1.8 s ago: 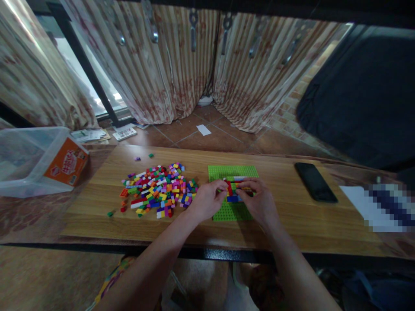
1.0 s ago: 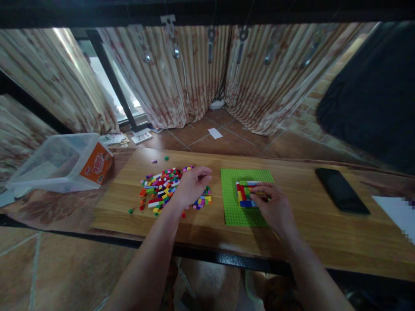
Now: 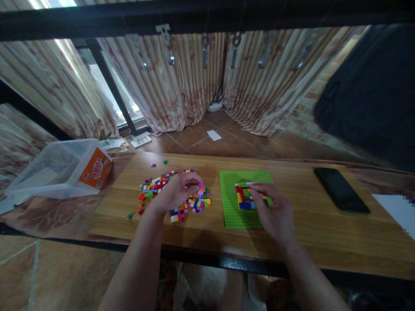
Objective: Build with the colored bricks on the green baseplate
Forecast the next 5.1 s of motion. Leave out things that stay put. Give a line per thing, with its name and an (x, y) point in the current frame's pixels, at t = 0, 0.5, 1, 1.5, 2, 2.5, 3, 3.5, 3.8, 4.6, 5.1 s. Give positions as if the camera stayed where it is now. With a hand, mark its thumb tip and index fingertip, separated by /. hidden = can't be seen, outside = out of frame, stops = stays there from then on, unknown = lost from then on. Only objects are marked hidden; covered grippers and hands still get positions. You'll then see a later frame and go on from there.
magenta brick: (202, 187) (236, 193) (238, 192) (238, 196) (239, 194) (252, 185) (254, 185) (251, 194) (246, 202) stops
left hand: (201, 189)/(205, 189) (236, 195)/(237, 191) (239, 195)/(239, 193) (239, 195)/(238, 196) (233, 191)/(235, 194) (231, 191)/(231, 194) (230, 191)/(233, 194) (237, 199)/(240, 202) (239, 201)/(241, 205) (244, 201)/(245, 206) (244, 202)/(245, 206)
right hand: (254, 191)/(250, 191) (234, 197)/(234, 191) (237, 198)/(235, 190) (239, 196)/(237, 193) (239, 196)/(236, 192) (254, 188)/(253, 185) (259, 188)/(255, 186) (255, 195)/(252, 195) (249, 203)/(248, 201) (252, 202)/(250, 198) (255, 199)/(253, 199)

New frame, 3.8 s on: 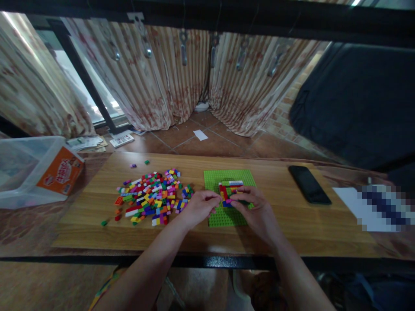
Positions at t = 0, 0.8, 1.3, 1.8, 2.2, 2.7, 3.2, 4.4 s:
left hand: (221, 200)/(223, 205) (227, 201)/(227, 205) (227, 201)/(228, 205) (226, 196)/(224, 202) (212, 185)/(223, 188) (213, 185)/(224, 188) (224, 194)/(223, 198) (222, 197)/(223, 197)
right hand: (231, 202)/(230, 199) (234, 200)/(232, 197) (237, 197)/(235, 197) (237, 196)/(235, 196) (228, 195)/(224, 192) (222, 201)/(219, 197) (225, 197)/(222, 195) (232, 197)/(231, 197)

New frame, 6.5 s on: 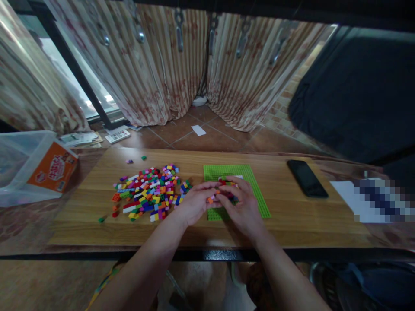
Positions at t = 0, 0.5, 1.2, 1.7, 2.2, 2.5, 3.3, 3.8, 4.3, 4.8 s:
small orange brick: hidden (221, 194) (221, 192) (223, 193) (231, 192) (229, 191) hidden hidden hidden hidden
left hand: (219, 192)/(222, 187) (224, 190)/(218, 201) (222, 190)/(221, 196) (226, 190)/(221, 196) (223, 189)/(222, 194) (226, 191)/(223, 197) (219, 187)/(221, 191) (216, 187)/(220, 191) (215, 184)/(220, 188) (213, 182)/(221, 183)
right hand: (219, 195)/(218, 191) (222, 195)/(219, 195) (223, 195)/(221, 192) (224, 194)/(221, 191) (232, 191)/(230, 191) (230, 193)/(229, 192) (233, 190)/(233, 187) (233, 190)/(232, 187) (233, 190)/(232, 186) (222, 192)/(218, 186)

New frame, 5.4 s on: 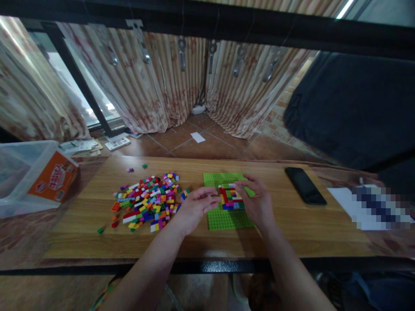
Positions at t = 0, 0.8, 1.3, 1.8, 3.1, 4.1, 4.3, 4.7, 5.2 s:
left hand: (216, 199)/(217, 192) (214, 199)/(215, 193) (230, 205)/(229, 189) (230, 209)/(230, 189) (220, 199)/(220, 182) (218, 192)/(218, 191) (217, 195)/(218, 196) stops
right hand: (237, 186)/(234, 186) (230, 187)/(228, 188) (231, 187)/(228, 188) (232, 188)/(229, 187) (232, 190)/(228, 186) (233, 188)/(229, 189) (234, 184)/(230, 186) (229, 188)/(225, 188) (228, 189)/(225, 188)

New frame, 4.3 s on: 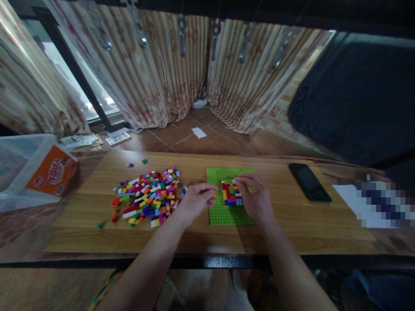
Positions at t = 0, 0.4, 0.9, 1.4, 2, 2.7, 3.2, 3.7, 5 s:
orange brick: hidden hidden hidden (213, 190) (219, 181) (222, 182) (223, 181) hidden (225, 181)
left hand: (218, 191)/(219, 192) (217, 192)/(219, 192) (216, 194)/(219, 192) (215, 189)/(214, 189) (218, 182)/(220, 181) (221, 184)/(224, 186) (222, 184)/(227, 181) (222, 185)/(226, 183) (197, 194)/(200, 192)
right hand: (236, 180)/(232, 182) (231, 184)/(227, 184) (230, 185)/(226, 184) (234, 186)/(227, 187) (233, 188)/(226, 187) (233, 187)/(226, 186) (233, 188)/(226, 186) (233, 188)/(226, 187) (235, 184)/(230, 182)

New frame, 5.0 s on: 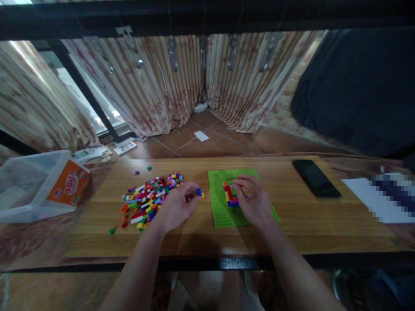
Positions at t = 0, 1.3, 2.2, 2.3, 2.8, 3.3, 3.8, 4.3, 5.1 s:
blue brick: (199, 192) (228, 187) (228, 188) (228, 188) (228, 189) (228, 189) (228, 189) hidden hidden
green brick: (195, 190) (195, 190) (195, 190) (195, 190) (195, 190) (193, 190) (197, 187) (216, 189) (225, 193)
left hand: (200, 197)/(203, 195) (226, 192)/(228, 183) (225, 193)/(230, 190) (225, 194)/(230, 191) (223, 200)/(230, 192) (192, 193)/(193, 185) (199, 192)/(203, 188) (218, 194)/(218, 187) (223, 194)/(222, 196)
right hand: (236, 185)/(231, 183) (239, 187)/(233, 185) (235, 190)/(227, 189) (236, 191)/(227, 189) (239, 194)/(226, 190) (239, 187)/(238, 181) (232, 188)/(229, 182) (221, 197)/(218, 189) (222, 198)/(218, 199)

